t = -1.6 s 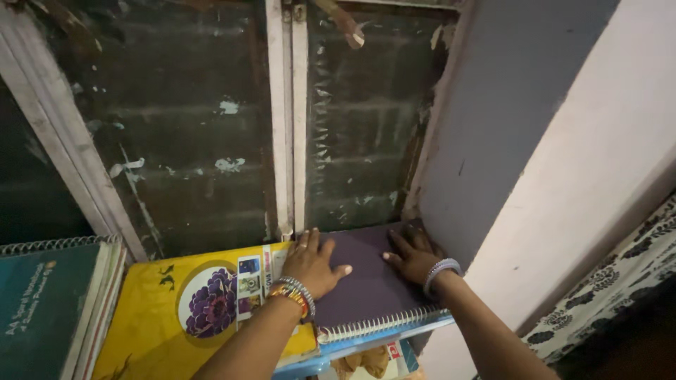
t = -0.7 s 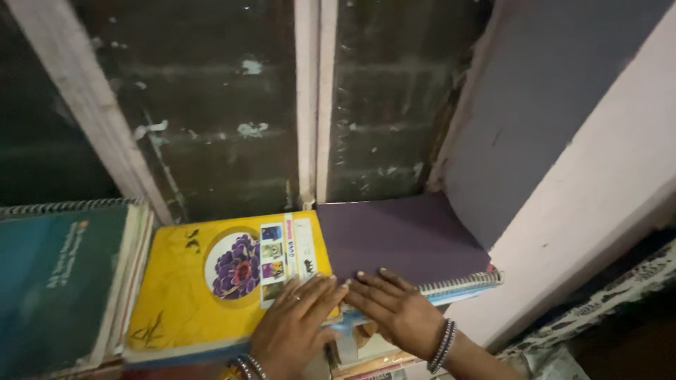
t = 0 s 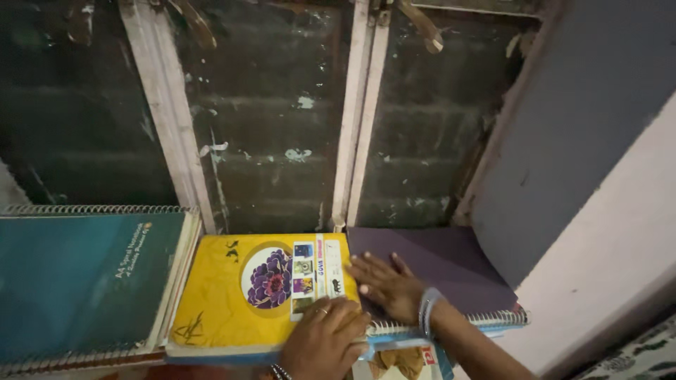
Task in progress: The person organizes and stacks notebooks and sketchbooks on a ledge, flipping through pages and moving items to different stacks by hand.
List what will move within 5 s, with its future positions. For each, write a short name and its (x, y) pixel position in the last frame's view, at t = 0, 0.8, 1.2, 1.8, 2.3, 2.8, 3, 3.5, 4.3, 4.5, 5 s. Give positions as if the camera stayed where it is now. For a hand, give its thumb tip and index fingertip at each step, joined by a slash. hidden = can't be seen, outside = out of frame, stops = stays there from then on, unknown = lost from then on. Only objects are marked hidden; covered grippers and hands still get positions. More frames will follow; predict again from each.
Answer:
teal spiral notebook with white back: (76, 281) (76, 281) (76, 281) (76, 281) (76, 281) (76, 281) (76, 281) (76, 281) (76, 281) (76, 281) outside
left hand: (364, 350)/(365, 317) (283, 293)/(291, 285) (45, 286)/(27, 261) (65, 281)/(39, 249) (2, 299)/outside (15, 297)/outside (20, 290)/outside (21, 284)/outside (42, 283)/(31, 274) outside outside
right hand: (361, 287)/(348, 266) (347, 218)/(350, 214) (119, 363)/(82, 344) (109, 313)/(90, 280) (1, 334)/outside outside outside (28, 229)/(18, 203) (134, 356)/(87, 323) (126, 338)/(86, 319) (2, 121)/outside

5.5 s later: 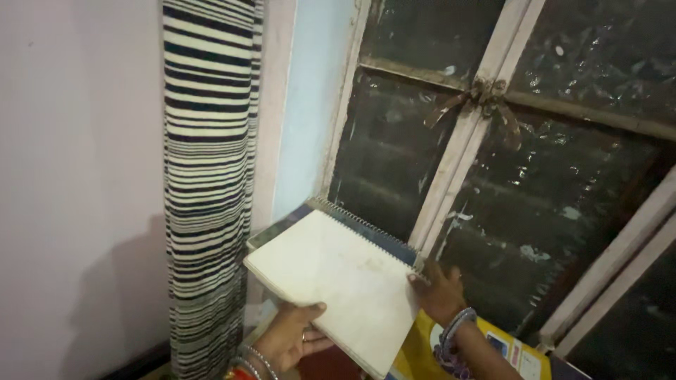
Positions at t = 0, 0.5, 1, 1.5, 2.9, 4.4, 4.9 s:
teal spiral notebook with white back: (336, 287) (335, 277) (346, 266) (335, 280) (489, 323) (460, 367) (460, 352)
left hand: (323, 296)/(325, 297) (320, 298)/(310, 286) (323, 298)/(316, 287) (324, 302)/(313, 282) (484, 355)/(480, 352) (379, 357)/(377, 363) (348, 302)/(308, 270)
right hand: (407, 285)/(409, 271) (331, 249)/(348, 229) (252, 253)/(243, 235) (338, 267)/(335, 243) outside outside (421, 356)/(411, 324)

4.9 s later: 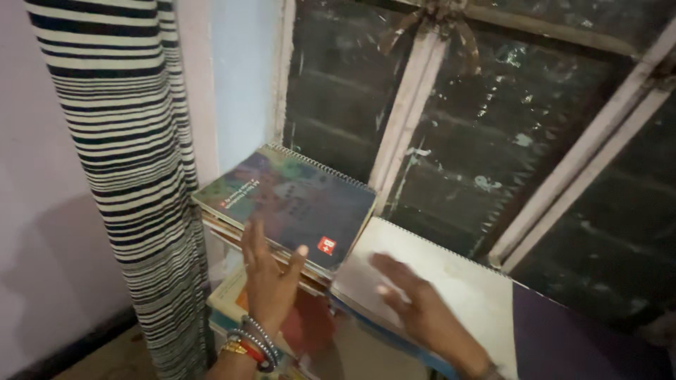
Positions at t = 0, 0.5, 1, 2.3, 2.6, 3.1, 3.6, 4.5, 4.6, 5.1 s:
dark multicolored spiral notebook with white back: (290, 209) (290, 209) (290, 209) (290, 209) (290, 209) (290, 209) (290, 209) (297, 211) (296, 212) (306, 60)
left hand: (305, 250)/(260, 223) (312, 254)/(261, 214) (313, 253)/(247, 216) (310, 237)/(241, 209) (308, 245)/(235, 216) (306, 254)/(253, 208) (294, 250)/(301, 231) (270, 263)/(297, 230) (269, 245)/(294, 224) (277, 56)/(262, 36)
right hand: (380, 294)/(371, 265) (337, 219)/(337, 192) (310, 212)/(300, 191) (255, 176)/(263, 154) (219, 219)/(202, 200) (301, 265)/(293, 230) (352, 278)/(342, 245) (349, 272)/(329, 254) (350, 274)/(336, 252) (449, 246)/(442, 232)

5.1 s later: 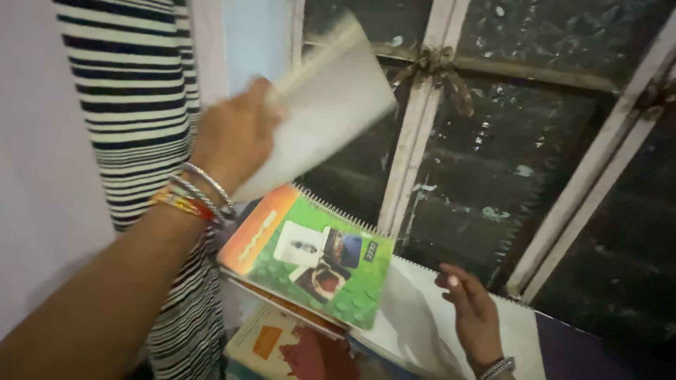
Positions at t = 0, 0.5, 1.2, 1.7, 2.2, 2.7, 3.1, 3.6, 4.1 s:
dark multicolored spiral notebook with white back: (306, 116) (218, 38) (318, 273) (307, 274) (308, 270) (316, 274) (314, 275) (315, 264) (541, 281)
green and orange spiral notebook: (309, 256) (309, 264) (286, 255) stops
left hand: (281, 117)/(268, 102) (168, 25)/(138, 9) (280, 264)/(270, 251) (272, 267)/(258, 242) (267, 263)/(252, 248) (260, 251)/(256, 241) (264, 250)/(260, 241) (278, 268)/(286, 245) (528, 323)/(526, 308)
right hand: (451, 277)/(444, 264) (346, 295)/(350, 268) (362, 261)/(355, 248) (297, 217)/(308, 198) (286, 208)/(294, 193) (271, 299)/(265, 267) (322, 318)/(329, 279) (317, 351)/(314, 314) outside

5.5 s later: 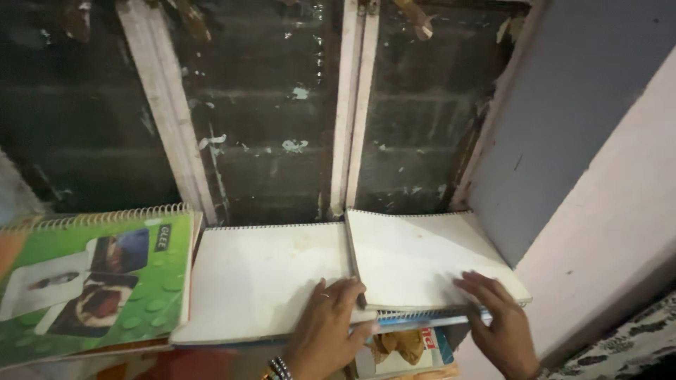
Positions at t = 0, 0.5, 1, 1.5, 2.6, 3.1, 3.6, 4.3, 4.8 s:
left hand: (369, 320)/(358, 288) (337, 341)/(343, 288) (212, 354)/(204, 328) (174, 354)/(184, 299) (318, 217)/(313, 214) (258, 225)/(263, 210) (83, 305)/(84, 272) (11, 326)/outside outside
right hand: (469, 306)/(456, 279) (365, 291)/(352, 277) (313, 357)/(299, 301) (283, 334)/(275, 293) (396, 314)/(379, 330) (314, 311)/(307, 333) (122, 318)/(96, 279) (36, 261)/(50, 223) outside

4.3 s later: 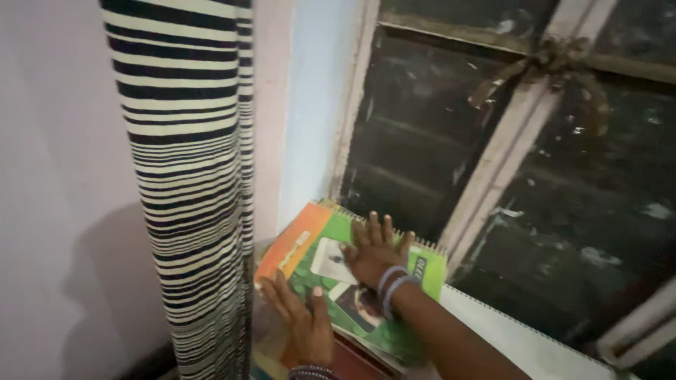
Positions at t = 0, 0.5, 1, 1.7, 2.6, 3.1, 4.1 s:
green and orange spiral notebook: (354, 277) (354, 277) (354, 277) (366, 254) (407, 302) (380, 312) (383, 309)
left hand: (318, 288)/(274, 272) (268, 284)/(253, 279) (273, 283)/(238, 279) (300, 258)/(268, 233) (362, 314)/(349, 304) (347, 319)/(338, 307) (367, 321)/(340, 310)
right hand: (344, 246)/(358, 221) (272, 256)/(285, 223) (326, 348)/(314, 305) (424, 275)/(421, 253) (367, 324)/(353, 294) (362, 248)/(360, 224) (450, 350)/(457, 314)

